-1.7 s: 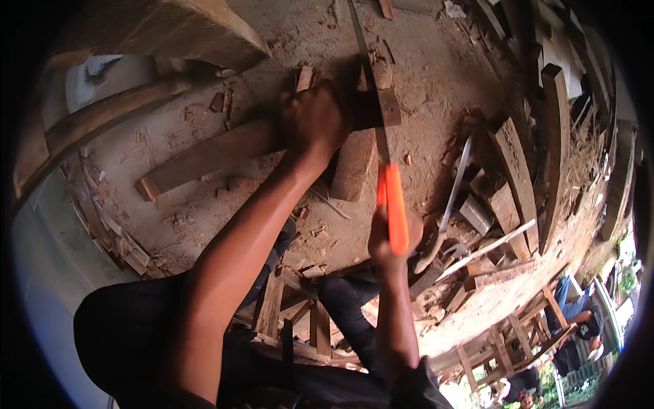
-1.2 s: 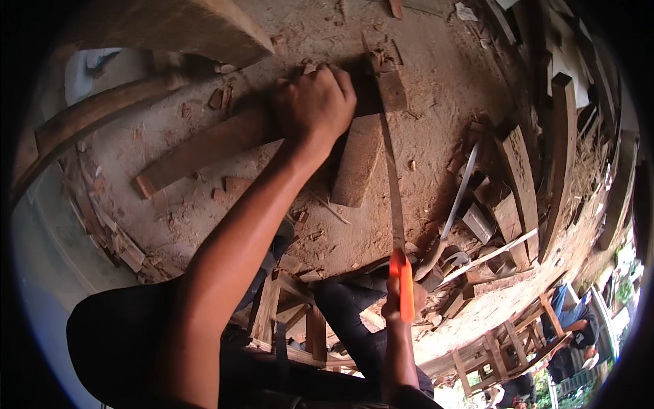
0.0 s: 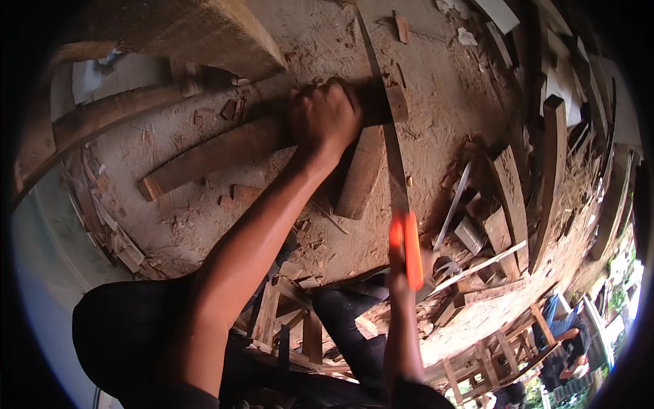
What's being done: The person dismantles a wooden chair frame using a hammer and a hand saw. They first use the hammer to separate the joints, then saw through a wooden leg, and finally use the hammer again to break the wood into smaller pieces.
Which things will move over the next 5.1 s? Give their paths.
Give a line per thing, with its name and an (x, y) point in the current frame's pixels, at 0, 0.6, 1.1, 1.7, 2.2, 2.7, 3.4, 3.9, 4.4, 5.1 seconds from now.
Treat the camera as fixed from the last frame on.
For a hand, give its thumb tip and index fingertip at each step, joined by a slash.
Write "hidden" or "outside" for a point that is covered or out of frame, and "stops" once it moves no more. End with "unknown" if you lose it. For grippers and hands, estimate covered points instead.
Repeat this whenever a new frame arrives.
hand saw with orange handle: (399, 184) (397, 204) (397, 143) (400, 220) (448, 338) (418, 384) (393, 375) (394, 237) (379, 205) (381, 183)
curved notched wooden leg: (266, 135) (265, 132) (270, 130) (266, 125) (242, 130) (234, 117) (230, 123) (243, 152) (253, 150) (254, 153)
left hand: (347, 89)/(340, 102) (350, 91)/(342, 103) (343, 81)/(335, 95) (345, 77)/(334, 89) (356, 107)/(334, 66) (345, 135)/(327, 90) (344, 137)/(326, 83) (353, 137)/(329, 107) (339, 102)/(319, 119) (337, 116)/(322, 126)
right hand: (391, 237)/(393, 235) (392, 242)/(397, 234) (389, 220)/(393, 207) (393, 267)/(394, 266) (409, 366)/(407, 369) (388, 388)/(390, 388) (371, 381)/(374, 384) (375, 282)/(376, 290) (369, 253)/(370, 262) (374, 244)/(380, 252)

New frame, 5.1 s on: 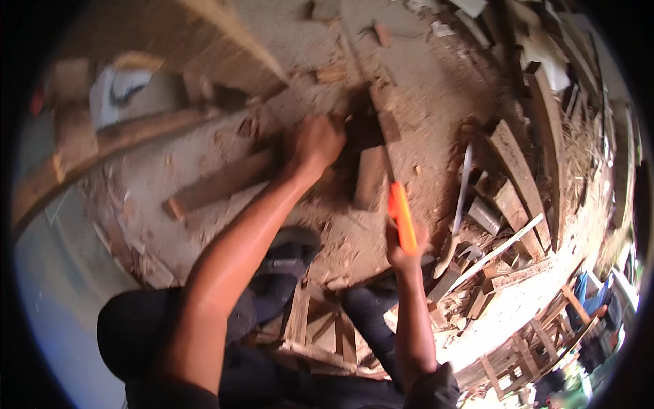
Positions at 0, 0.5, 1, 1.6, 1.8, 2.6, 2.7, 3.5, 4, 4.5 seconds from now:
hand saw with orange handle: (391, 172) (415, 270) (509, 226) (449, 154) (453, 148) stops
curved notched wooden leg: (274, 162) (267, 153) (291, 134) (293, 153) (290, 131) (272, 162) (264, 166) (240, 183) stops
machete with wooden handle: (459, 210) (459, 210) (459, 210) (459, 210) (459, 210) (482, 234) (489, 237) (363, 261) (351, 254) (353, 246)
left hand: (343, 119)/(332, 130) (337, 103)/(323, 119) (344, 107)/(326, 87) (342, 134)/(355, 105) (318, 129)/(303, 103) (320, 166)/(314, 135) (308, 166)/(306, 135) (288, 174)/(286, 143) stops
right hand: (395, 232)/(401, 240) (415, 318)/(417, 320) (488, 296)/(492, 284) (427, 224)/(444, 214) (450, 250)/(462, 246) (458, 262)/(472, 259) (460, 274)/(477, 267) (444, 287)/(433, 261) (439, 283)/(428, 259) (435, 268)/(415, 240)

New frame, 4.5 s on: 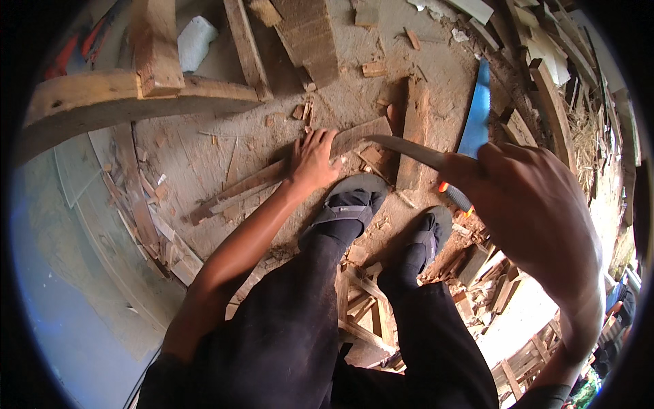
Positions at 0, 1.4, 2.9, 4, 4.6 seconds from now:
curved notched wooden leg: (284, 169) (244, 204) stops
machete with wooden handle: (429, 157) (366, 135) (396, 100) (380, 106) (392, 112)
claw hammer: (484, 251) (484, 251) (513, 240) hidden hidden
left hand: (335, 161)/(331, 129) (372, 142)/(378, 117) (419, 119)/(421, 88) (410, 130)/(405, 123) (416, 134)/(427, 106)
right hand: (482, 193)/(464, 173) (469, 233)/(476, 229) (503, 257)/(509, 228) (612, 311)/(595, 215) unknown

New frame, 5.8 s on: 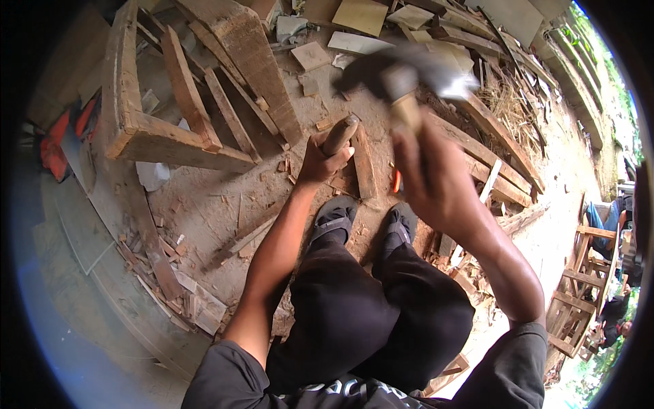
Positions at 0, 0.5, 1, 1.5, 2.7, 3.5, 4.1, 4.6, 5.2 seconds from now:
claw hammer: (407, 112) (424, 92) (416, 85) (383, 127) (413, 120) (426, 97) (388, 134) (400, 124) (379, 130)
left hand: (348, 149)/(346, 148) (347, 151)/(351, 138) (347, 152)/(350, 145) (348, 152)/(345, 154) (347, 156)/(336, 161) (345, 158)/(341, 161) (345, 160)/(338, 161) (343, 160)/(347, 153) (343, 164)/(344, 154)
right hand: (388, 142)/(396, 147) (397, 130)/(404, 141) (404, 110)/(404, 134) (380, 142)/(394, 165) (396, 149)/(400, 156) (391, 136)/(400, 148) (391, 141)/(402, 157) (388, 146)/(396, 155) (382, 143)/(394, 153)

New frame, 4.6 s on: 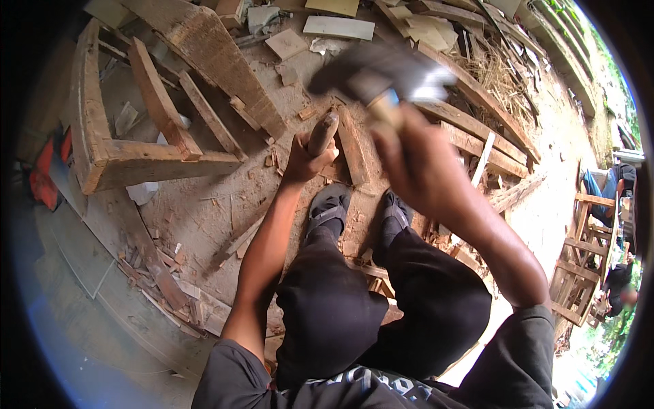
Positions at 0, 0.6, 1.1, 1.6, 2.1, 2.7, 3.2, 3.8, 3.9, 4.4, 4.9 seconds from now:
curved notched wooden leg: (248, 225) (248, 225) (248, 225) (248, 225) (248, 225) (248, 225) (248, 225) (270, 204) (268, 206) (269, 195) (260, 204)
machete with wooden handle: (321, 138) (316, 141) (318, 142) (306, 140) (300, 138) (287, 148) (322, 112) (382, 116) (376, 125) (359, 133) (340, 138)
claw hammer: (383, 110) (361, 120) (367, 127) (384, 157) (388, 188) (382, 174) (381, 163) (361, 155) stops
left hand: (329, 150)/(331, 142) (328, 155)/(328, 143) (329, 148)/(330, 143) (322, 137)/(318, 131) (302, 136)/(290, 136) (277, 163)/(276, 155) (304, 123)/(325, 100) (312, 200)/(298, 170) (306, 202)/(296, 178) (305, 183)/(297, 163) (291, 191)/(284, 170)
right hand: (371, 136)/(382, 144) (364, 134)/(379, 143) (361, 142)/(382, 149) (380, 161)/(383, 176) (381, 190)/(389, 201) (374, 179)/(384, 177) (369, 162)/(378, 134) (387, 107)/(390, 91) (376, 113)/(384, 106) (350, 127)/(362, 114) (330, 133)/(341, 124)

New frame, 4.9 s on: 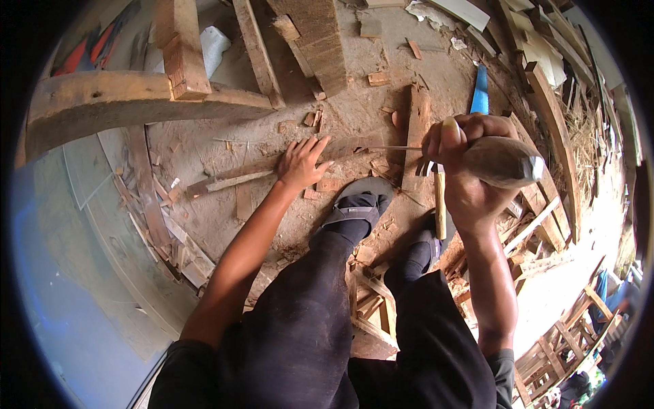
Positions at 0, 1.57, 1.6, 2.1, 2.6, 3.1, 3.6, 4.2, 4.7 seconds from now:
machete with wooden handle: (439, 151) (382, 127) (386, 127) (393, 143) (389, 148) (392, 138) stops
claw hammer: (439, 194) (439, 194) (439, 194) (439, 194) (442, 188) (509, 246) (499, 407) (515, 378) (535, 382)
left hand: (328, 163)/(328, 136) (339, 174)/(363, 86) (382, 185)/(398, 95) (435, 192)/(439, 137) (453, 168)/(424, 156) (450, 158)/(428, 156) (445, 164)/(441, 157) (440, 153)/(443, 140) (433, 155)/(432, 146)
right hand: (428, 136)/(450, 130) (362, 143)/(372, 107) (364, 142)/(374, 106) (420, 184)/(437, 154) (429, 200)/(443, 194) (481, 241)/(473, 239) (469, 306)/(493, 287) (465, 297)/(490, 288) (469, 295)/(490, 281)

